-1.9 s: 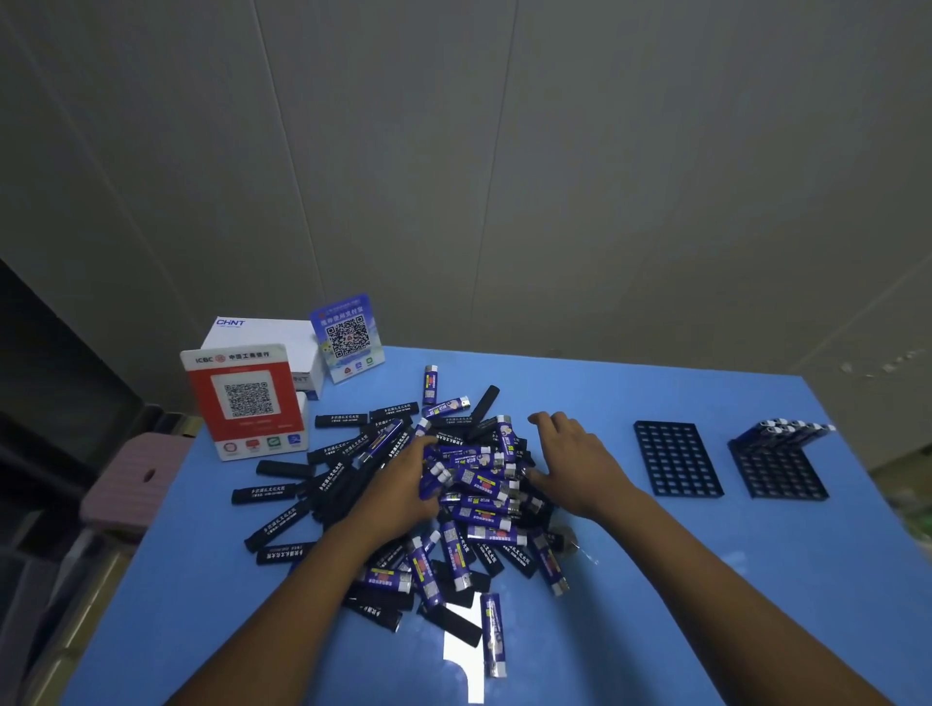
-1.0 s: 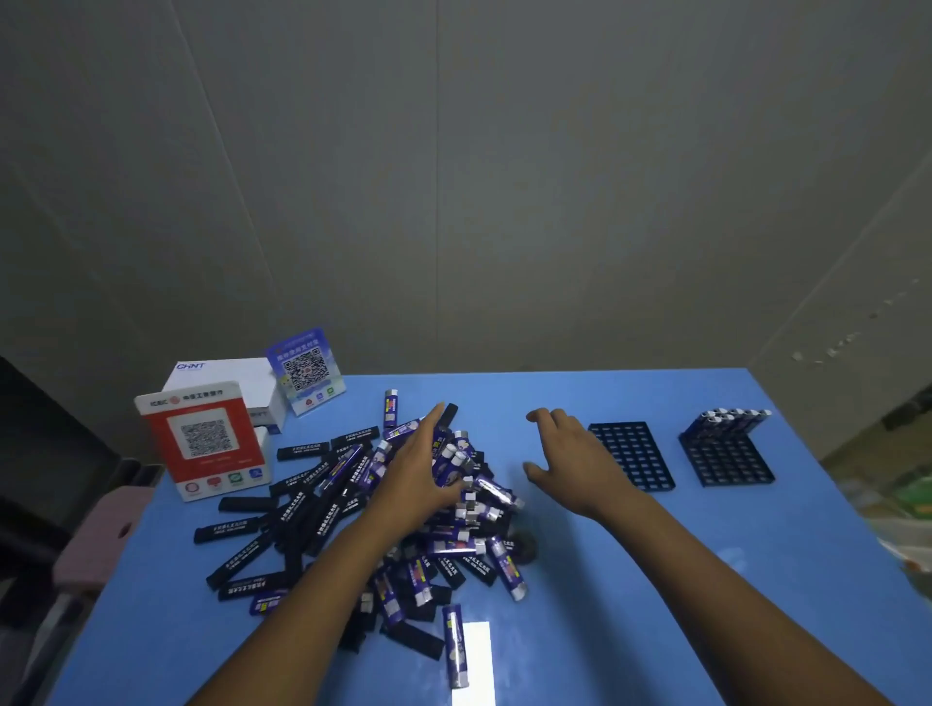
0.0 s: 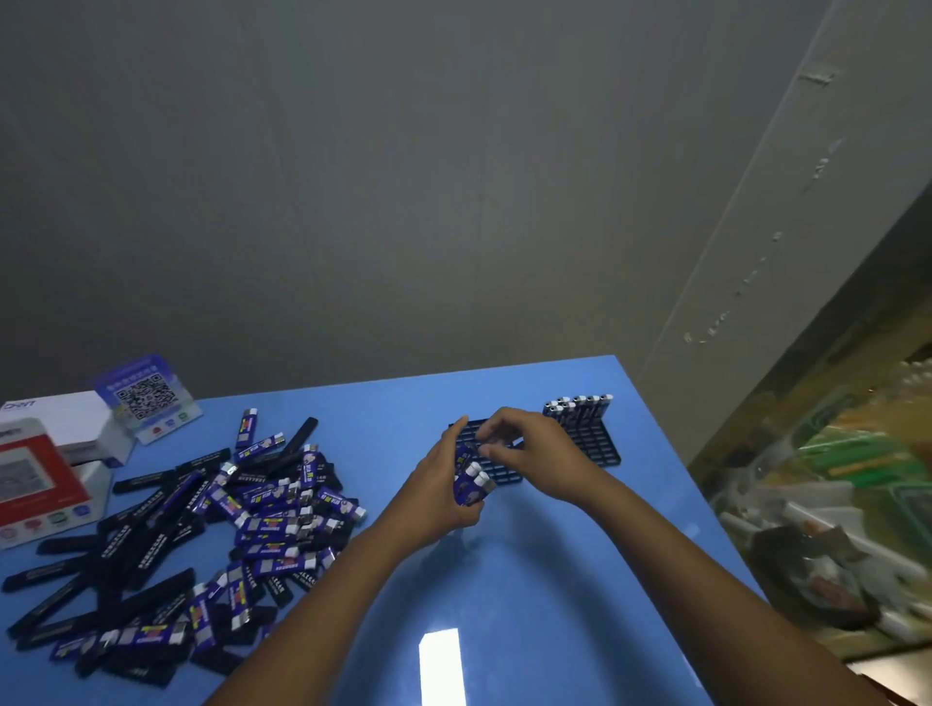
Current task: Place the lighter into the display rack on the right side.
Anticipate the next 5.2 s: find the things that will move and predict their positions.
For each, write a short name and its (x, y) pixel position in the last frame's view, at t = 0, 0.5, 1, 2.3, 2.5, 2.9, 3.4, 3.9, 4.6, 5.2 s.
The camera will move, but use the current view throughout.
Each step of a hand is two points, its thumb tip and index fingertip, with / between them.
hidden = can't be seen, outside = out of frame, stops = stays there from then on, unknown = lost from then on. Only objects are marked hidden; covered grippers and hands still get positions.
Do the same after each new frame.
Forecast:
bunch of purple lighters: (472, 482) (482, 453) (510, 445) (548, 416) (551, 420) (545, 422) (541, 422) (539, 424) (542, 422) (555, 421)
purple lighter: hidden (480, 426) (534, 395) (609, 381) (607, 396) (589, 402) stops
left hand: (484, 500)/(465, 415) (490, 481)/(481, 396) (519, 467)/(500, 398) (566, 434)/(533, 373) (569, 437)/(536, 377) (563, 438)/(530, 380) (560, 437)/(527, 381) (556, 437)/(523, 383) (561, 436)/(526, 380) (572, 435)/(539, 374)
right hand: (485, 447)/(483, 438) (486, 422)/(483, 419) (552, 381)/(553, 381) (601, 386)/(608, 379) (594, 400)/(613, 395) (600, 396)/(601, 388) (590, 403)/(589, 393) (589, 407)/(592, 397) (578, 393)/(581, 391) (566, 392)/(567, 393)

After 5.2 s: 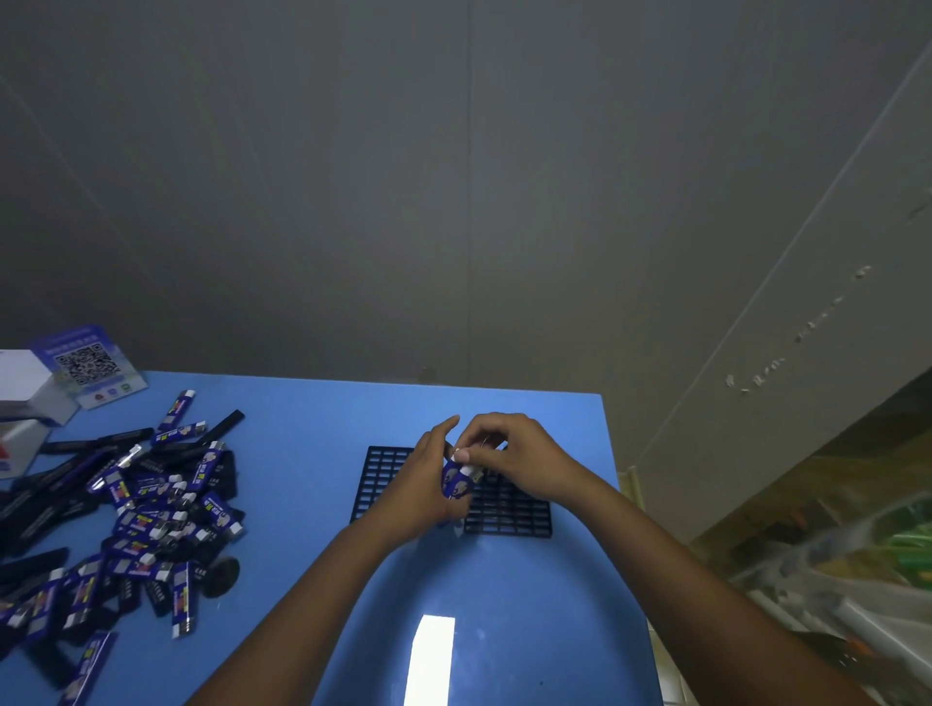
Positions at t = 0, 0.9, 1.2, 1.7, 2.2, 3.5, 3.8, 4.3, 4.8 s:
purple lighter: (459, 464) (516, 435) (536, 453) (533, 461) (526, 464) hidden hidden hidden (530, 468)
purple lighter: hidden hidden hidden hidden hidden (475, 470) (482, 466) (516, 457) (556, 465)
left hand: (473, 500)/(456, 416) (465, 498)/(453, 419) (468, 496)/(458, 418) (472, 498)/(461, 418) (471, 496)/(459, 417) (475, 490)/(462, 416) (474, 486)/(458, 413) (474, 482)/(463, 411) (486, 487)/(478, 415)
right hand: (457, 451)/(459, 452) (533, 423)/(535, 419) (545, 443)/(544, 431) (547, 460)/(538, 454) (545, 465)/(543, 468) (482, 462)/(486, 463) (497, 454)/(499, 456) (532, 443)/(534, 445) (565, 456)/(565, 446)

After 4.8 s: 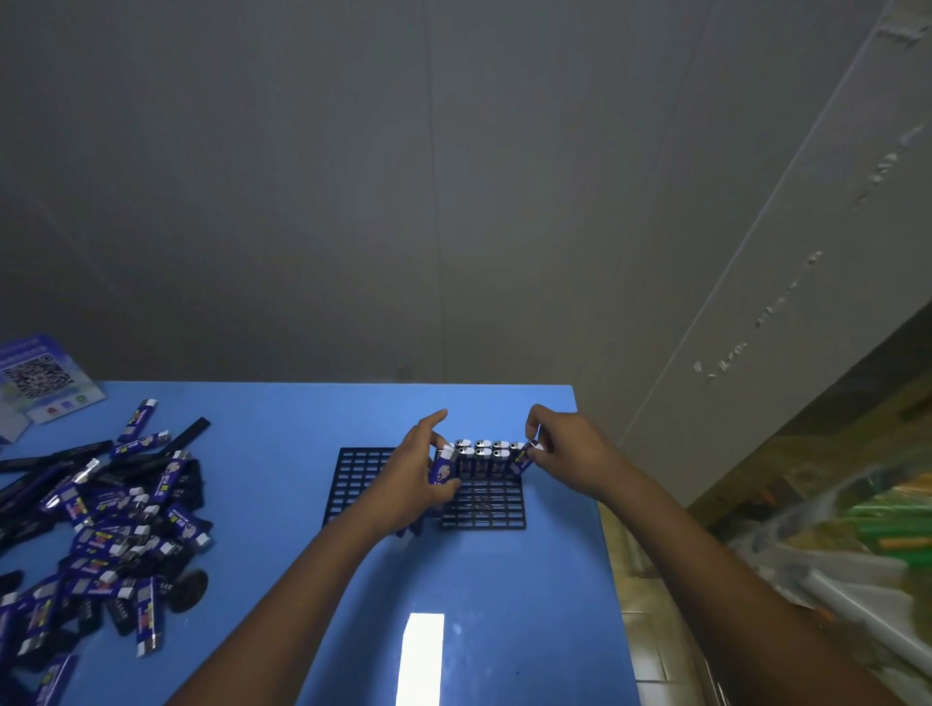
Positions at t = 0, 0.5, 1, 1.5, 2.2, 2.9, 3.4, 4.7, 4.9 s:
bunch of purple lighters: (441, 464) (438, 465) (429, 467) (419, 472) (410, 478) (409, 474) (396, 479) (400, 473) (412, 474)
purple lighter: hidden hidden hidden (419, 467) (419, 464) (453, 461) (447, 464) (436, 469) (436, 469)
left hand: (457, 483)/(447, 411) (455, 481)/(444, 410) (448, 483)/(435, 411) (440, 486)/(422, 411) (438, 484)/(418, 410) (429, 486)/(413, 413) (416, 489)/(398, 416) (423, 484)/(401, 411) (439, 483)/(417, 406)
right hand: (534, 448)/(534, 438) (530, 453)/(530, 448) (534, 450)/(532, 453) (427, 456)/(428, 448) (434, 439)/(440, 447) (459, 452)/(467, 448) (467, 457)/(460, 450) (438, 436)/(438, 433) (419, 455)/(419, 450)

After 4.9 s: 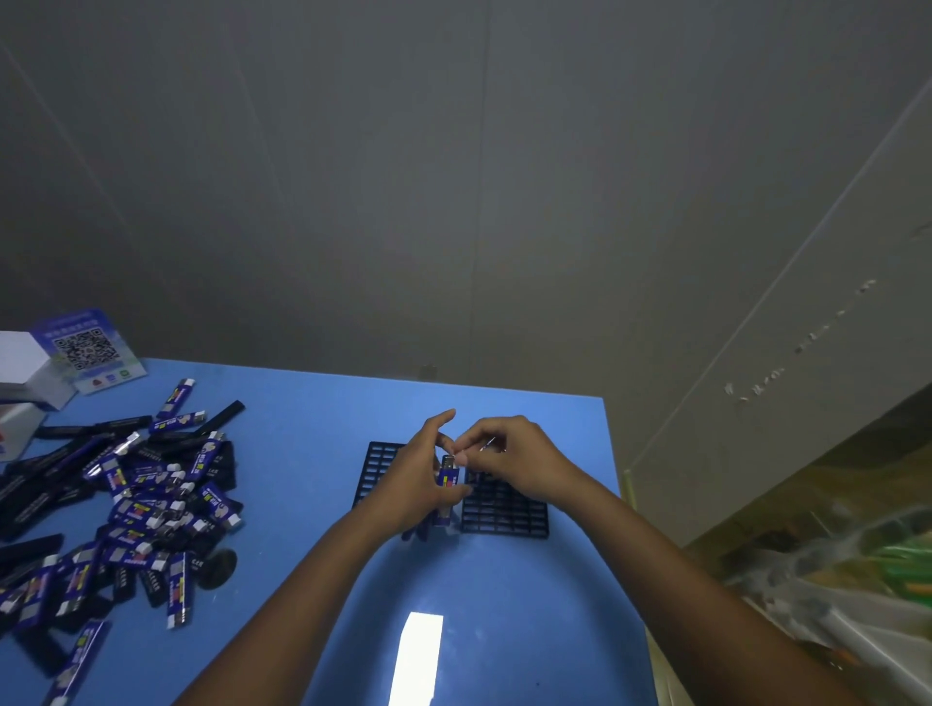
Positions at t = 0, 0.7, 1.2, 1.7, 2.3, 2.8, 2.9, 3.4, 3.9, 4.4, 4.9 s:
bunch of purple lighters: (446, 475) (408, 525) (410, 525) (407, 525) (402, 496) (412, 467) (411, 470) (407, 475) (402, 498) hidden hidden
purple lighter: (453, 470) (478, 444) (496, 466) (490, 471) (489, 467) hidden hidden hidden (491, 473) stops
purple lighter: hidden hidden hidden hidden hidden (422, 459) (423, 460) (452, 470) (510, 456) (516, 464) (511, 468)
left hand: (472, 485)/(454, 407) (467, 494)/(440, 412) (469, 492)/(442, 411) (463, 487)/(438, 409) (445, 445)/(412, 384) (449, 405)/(421, 353) (449, 406)/(423, 355) (437, 414)/(418, 367) (459, 448)/(436, 384) (466, 464)/(441, 394) (461, 467)/(437, 395)
right hand: (456, 455)/(455, 451) (494, 426)/(501, 429) (510, 464)/(508, 460) (500, 464)/(503, 464) (491, 462)/(493, 461) (423, 474)/(429, 462) (424, 473)/(431, 460) (463, 497)/(459, 481) (514, 456)/(503, 440) (524, 467)/(524, 453) (518, 467)/(520, 464)

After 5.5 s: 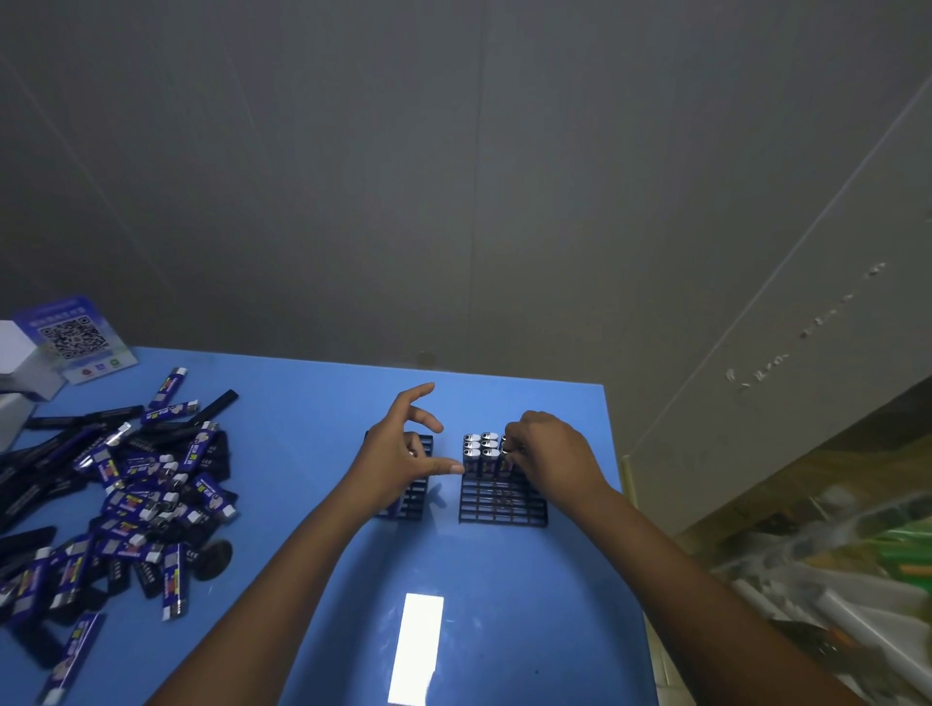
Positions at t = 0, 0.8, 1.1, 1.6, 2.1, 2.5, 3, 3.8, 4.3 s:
bunch of purple lighters: hidden hidden (397, 494) (423, 449) (428, 445) (432, 438) (420, 433) hidden hidden
purple lighter: hidden hidden hidden hidden (432, 448) (437, 440) (437, 434) (517, 440) (528, 455)
left hand: (460, 465)/(432, 384) (461, 461)/(432, 381) (459, 445)/(427, 370) (475, 400)/(444, 333) (479, 397)/(447, 335) (474, 385)/(445, 333) (454, 372)/(447, 343) (464, 409)/(456, 368) (471, 421)/(464, 379)
right hand: (517, 447)/(517, 452) (533, 482)/(530, 473) (488, 463)/(490, 453) (418, 460)/(432, 447) (420, 463)/(437, 449) (426, 457)/(447, 444) (437, 462)/(455, 449) (518, 441)/(522, 430) (537, 456)/(533, 441)

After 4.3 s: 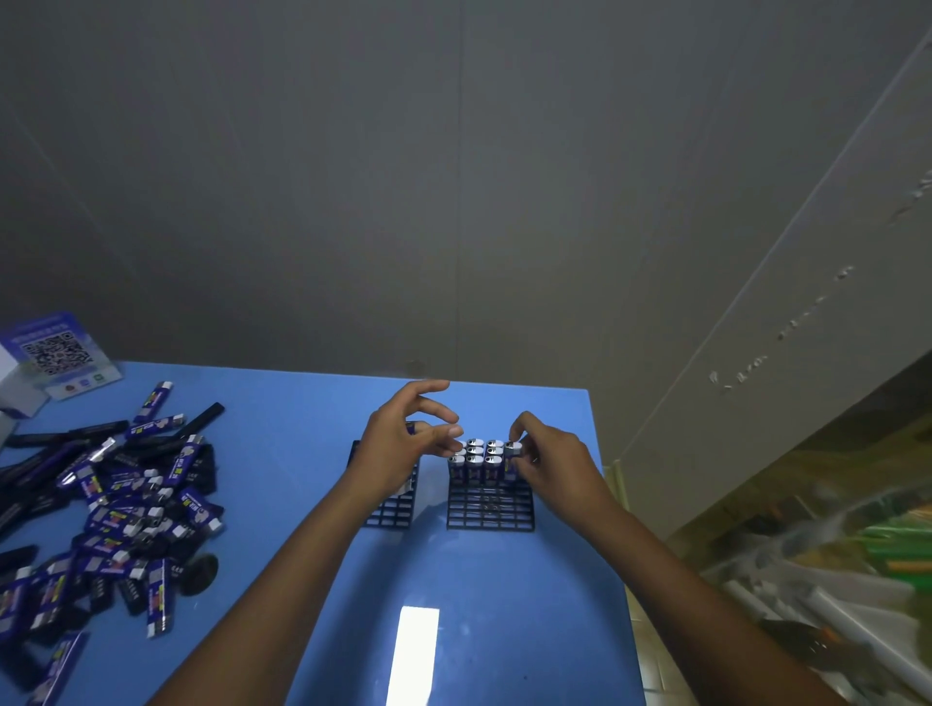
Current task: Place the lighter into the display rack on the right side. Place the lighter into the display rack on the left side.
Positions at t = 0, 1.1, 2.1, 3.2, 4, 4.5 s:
purple lighter: (409, 453) (410, 454) (432, 426) (525, 464) (527, 466) hidden
left hand: (455, 428)/(448, 387) (456, 427)/(448, 386) (477, 386)/(465, 346) (456, 457)/(425, 382) (454, 470)/(423, 402) (439, 473)/(398, 397)
right hand: (521, 461)/(517, 446) (523, 466)/(518, 466) (443, 463)/(440, 455) (535, 465)/(528, 457) (542, 467)/(538, 470) (507, 462)/(512, 419)

